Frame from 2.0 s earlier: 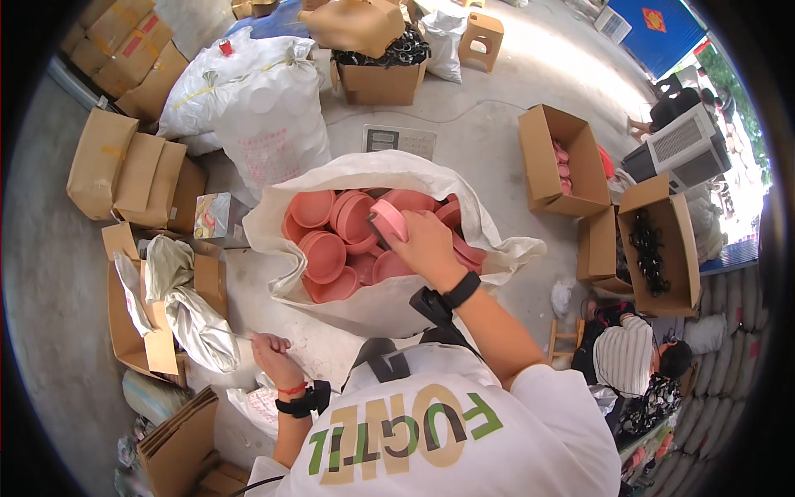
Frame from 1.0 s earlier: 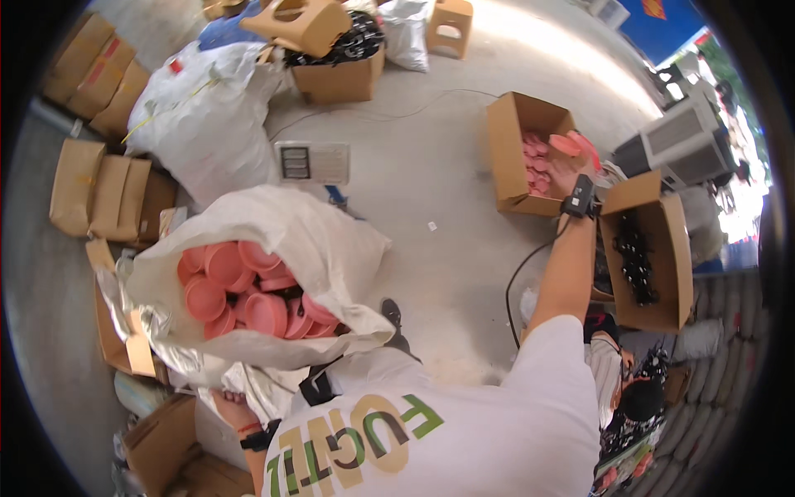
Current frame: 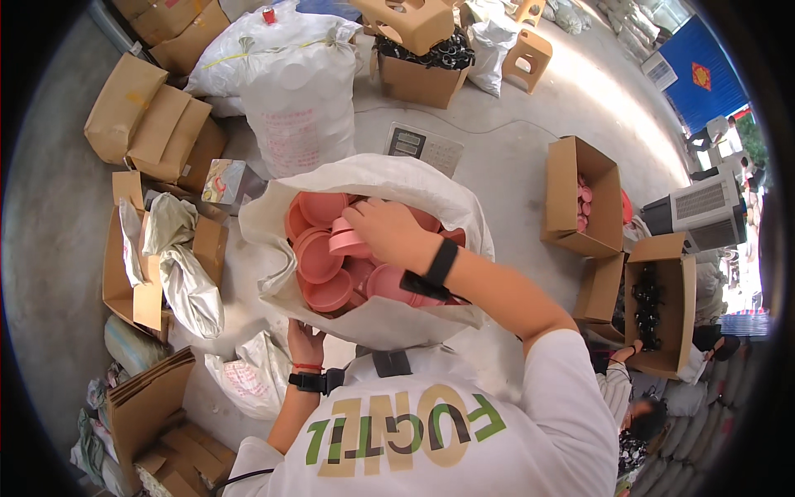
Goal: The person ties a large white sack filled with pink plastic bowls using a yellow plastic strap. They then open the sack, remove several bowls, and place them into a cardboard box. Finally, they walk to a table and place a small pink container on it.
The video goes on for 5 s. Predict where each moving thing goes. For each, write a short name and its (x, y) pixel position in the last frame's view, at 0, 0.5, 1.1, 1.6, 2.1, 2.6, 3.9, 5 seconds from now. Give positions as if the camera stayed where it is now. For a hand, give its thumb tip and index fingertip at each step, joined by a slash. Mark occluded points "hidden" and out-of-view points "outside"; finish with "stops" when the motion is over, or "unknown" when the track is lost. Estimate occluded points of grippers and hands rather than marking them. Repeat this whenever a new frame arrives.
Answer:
second bunch of pink plastic bowls: (352, 237) (516, 266) (633, 196) hidden hidden hidden hidden hidden
third bunch of pink plastic bowls: (318, 256) (318, 256) (318, 256) (318, 258) (402, 211) (497, 295) hidden hidden
fourth bunch of pink plastic bowls: (322, 206) (322, 206) (322, 206) (322, 206) (322, 206) (322, 206) (322, 206) (481, 316)
left hand: (290, 314)/(300, 302) (275, 340)/(284, 335) (287, 346)/(292, 340) (290, 330)/(304, 323) (275, 349)/(287, 345) (297, 340)/(305, 332) (261, 320)/(274, 317) (300, 336)/(312, 334)
right hand: (372, 234)/(356, 215) (520, 270)/(517, 271) (618, 195)/(605, 189) (333, 255)/(317, 223) (427, 216)/(425, 184) (509, 287)/(499, 289) (292, 231)/(297, 213) (500, 305)/(493, 301)

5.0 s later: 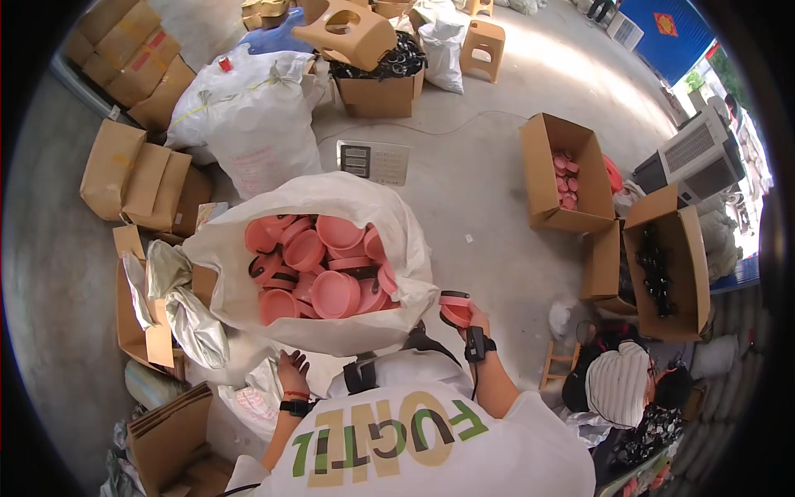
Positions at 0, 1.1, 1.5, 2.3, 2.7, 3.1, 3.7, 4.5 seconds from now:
fifth bunch of pink plastic bowls: (303, 250) (303, 250) (294, 241) (473, 284) (598, 154) hidden hidden hidden
small thin metal blade: hidden (282, 391) hidden hidden hidden hidden hidden (276, 448)
left hand: (279, 352)/(292, 350) (277, 395)/(290, 391) (266, 409)/(277, 415) (294, 370)/(307, 370) (291, 378)/(304, 376) (257, 392)/(277, 387) (243, 464)/(249, 463) (277, 451)/(290, 450)
right hand: (475, 295)/(467, 293) (320, 284)/(310, 273) (305, 258)/(292, 251) (489, 277)/(482, 275) (591, 201)/(581, 205) (442, 339)/(447, 341) (320, 324)/(328, 323) (218, 312)/(222, 309)

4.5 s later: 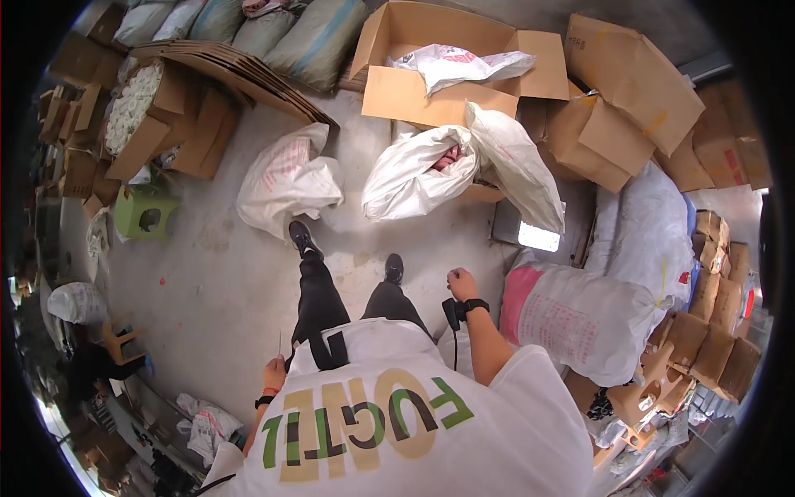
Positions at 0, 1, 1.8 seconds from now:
small thin metal blade: (280, 344) (234, 354) hidden
left hand: (280, 355)/(282, 364) (244, 366)/(245, 362) (144, 375)/(146, 374)
right hand: (450, 273)/(450, 275) (308, 224)/(310, 229) (122, 350)/(125, 348)

